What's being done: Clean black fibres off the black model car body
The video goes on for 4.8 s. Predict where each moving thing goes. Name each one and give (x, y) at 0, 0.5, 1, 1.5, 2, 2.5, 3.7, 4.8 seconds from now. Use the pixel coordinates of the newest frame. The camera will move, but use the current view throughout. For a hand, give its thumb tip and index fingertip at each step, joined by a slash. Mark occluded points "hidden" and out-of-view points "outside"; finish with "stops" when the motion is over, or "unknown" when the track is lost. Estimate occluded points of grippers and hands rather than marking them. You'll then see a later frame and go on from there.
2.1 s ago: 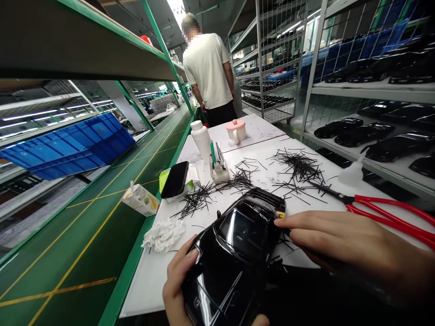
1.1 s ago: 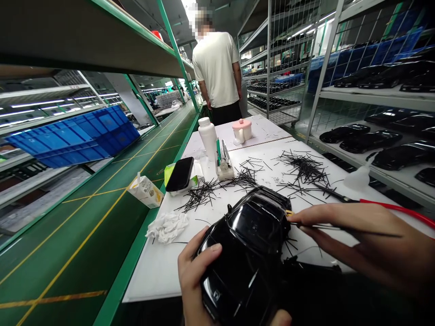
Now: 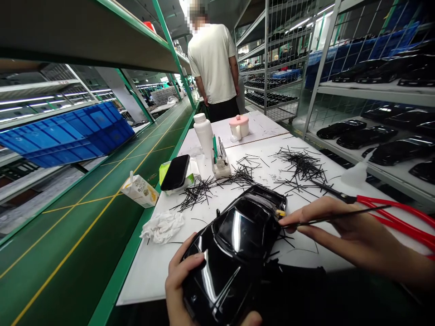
black model car body: (232, 252) (253, 226) (269, 210) (264, 218) (259, 218) (256, 216) (248, 208) (254, 206)
black tweezers: (336, 216) (340, 226) (361, 239) (385, 233) (345, 208) (324, 195) (319, 208) (319, 208)
left hand: (248, 291)/(203, 255) (239, 274)/(221, 226) (260, 217)/(282, 210) (265, 219)/(288, 209) (264, 218)/(287, 220) (276, 216)/(285, 221) (252, 220)/(254, 229) (271, 202)/(270, 192)
right hand: (300, 232)/(292, 222) (304, 241)/(307, 235) (308, 252)/(313, 242) (337, 254)/(337, 240) unknown

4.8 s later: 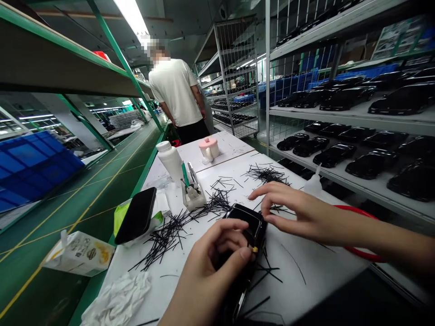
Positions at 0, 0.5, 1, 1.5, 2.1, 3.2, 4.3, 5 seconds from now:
black model car body: (235, 254) (223, 268) (224, 269) (224, 269) (224, 270) (232, 270) (234, 269) (238, 269)
left hand: (251, 245)/(249, 230) (257, 250)/(255, 235) (258, 251)/(256, 236) (258, 251)/(257, 237) (259, 256)/(257, 239) (248, 283)/(260, 262) (252, 267)/(254, 254) (242, 270)/(260, 255)
right hand: (267, 218)/(271, 222) (260, 245)/(266, 253) (261, 247)/(268, 257) (259, 248)/(266, 256) (261, 254)/(266, 256) (276, 264)/(286, 268) (260, 267)/(250, 268) (269, 290)/(264, 298)

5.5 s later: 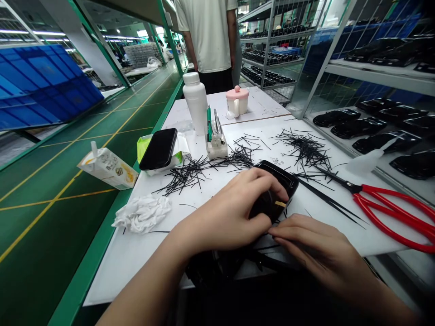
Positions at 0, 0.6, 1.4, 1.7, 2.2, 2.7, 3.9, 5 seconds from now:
black model car body: (257, 213) (246, 221) (247, 224) (247, 224) (257, 215) (251, 214) stops
left hand: (260, 215)/(290, 208) (254, 180)/(265, 169) (256, 183)/(268, 171) (262, 186)/(275, 178) (269, 222)/(297, 220) (283, 234)/(298, 239) (261, 213)/(279, 214) (277, 217)/(275, 219)
right hand: (282, 240)/(267, 239) (273, 244)/(256, 238) (272, 246)/(258, 244) (271, 245)/(258, 246) (298, 246)/(282, 252) (296, 236)/(287, 245) (291, 237)/(281, 246) (331, 209)/(317, 206)

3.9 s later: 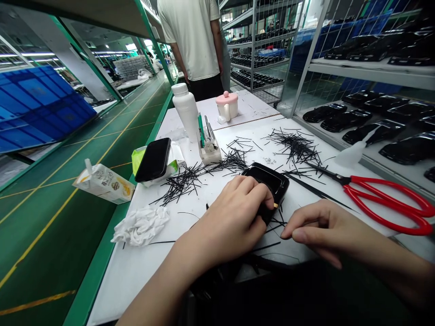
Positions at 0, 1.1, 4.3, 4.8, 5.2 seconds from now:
translucent glue bottle: (352, 155) (352, 155) (352, 155) (351, 154) (381, 180)
left hand: (255, 215)/(272, 214) (270, 217)/(267, 219) (271, 212)/(251, 208) (271, 213)/(253, 210) (269, 208)/(254, 208)
right hand: (285, 235)/(278, 245) (321, 204)/(309, 203) unknown

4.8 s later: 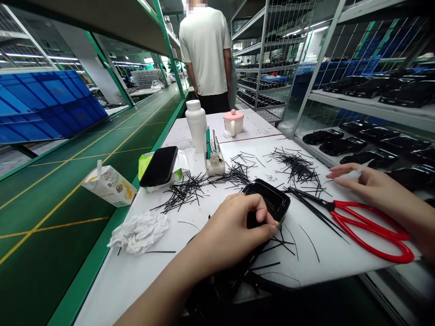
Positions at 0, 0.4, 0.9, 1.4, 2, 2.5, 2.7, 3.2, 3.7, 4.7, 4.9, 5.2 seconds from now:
translucent glue bottle: (349, 179) (367, 208) (291, 249) (273, 257) (283, 262) (284, 263) (285, 265) (289, 264) (293, 264) (352, 169) (342, 171) (340, 178)
left hand: (275, 230)/(258, 225) (272, 225)/(258, 224) (259, 217)/(260, 218) (258, 217)/(260, 218) (260, 218)/(261, 220) (260, 219)/(261, 221) (261, 219)/(261, 220) (262, 220)/(259, 221) (263, 220)/(260, 221) (266, 218)/(263, 220) (268, 223)/(265, 226) (268, 225)/(268, 231)
right hand: (334, 175)/(330, 176) (350, 209)/(368, 195) (291, 239)/(288, 256) (275, 239)/(276, 255) (275, 241)/(277, 257) (275, 241)/(278, 259) (275, 240)/(278, 258) (276, 240)/(277, 254) (278, 239)/(279, 256) (341, 171)/(337, 164) (331, 174)/(328, 171) (349, 177)/(367, 166)

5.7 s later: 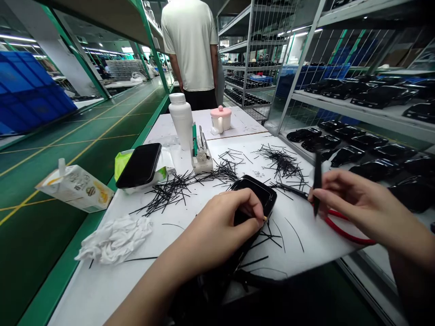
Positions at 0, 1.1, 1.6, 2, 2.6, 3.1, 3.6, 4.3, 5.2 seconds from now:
black model car body: (237, 235) (237, 235) (234, 239) (237, 240) (234, 242) (230, 237) stops
black tweezers: (317, 184) (340, 212) (313, 243) (305, 244) (303, 243) (303, 239) (289, 224) (295, 223) (342, 211)
left hand: (258, 222)/(263, 225) (263, 223)/(262, 224) (252, 210)/(253, 209) (250, 214)/(256, 212) (249, 205)/(247, 200) (238, 191)/(231, 182) (242, 197)/(238, 189) (242, 197)/(237, 189) (251, 202)/(247, 196)
right hand: (311, 194)/(311, 191) (302, 220)/(308, 212) (283, 259)/(286, 255) (275, 253)/(274, 248) (273, 251)/(271, 244) (274, 248)/(269, 242) (265, 239)/(262, 241) (268, 236)/(264, 239) (296, 221)/(298, 222)

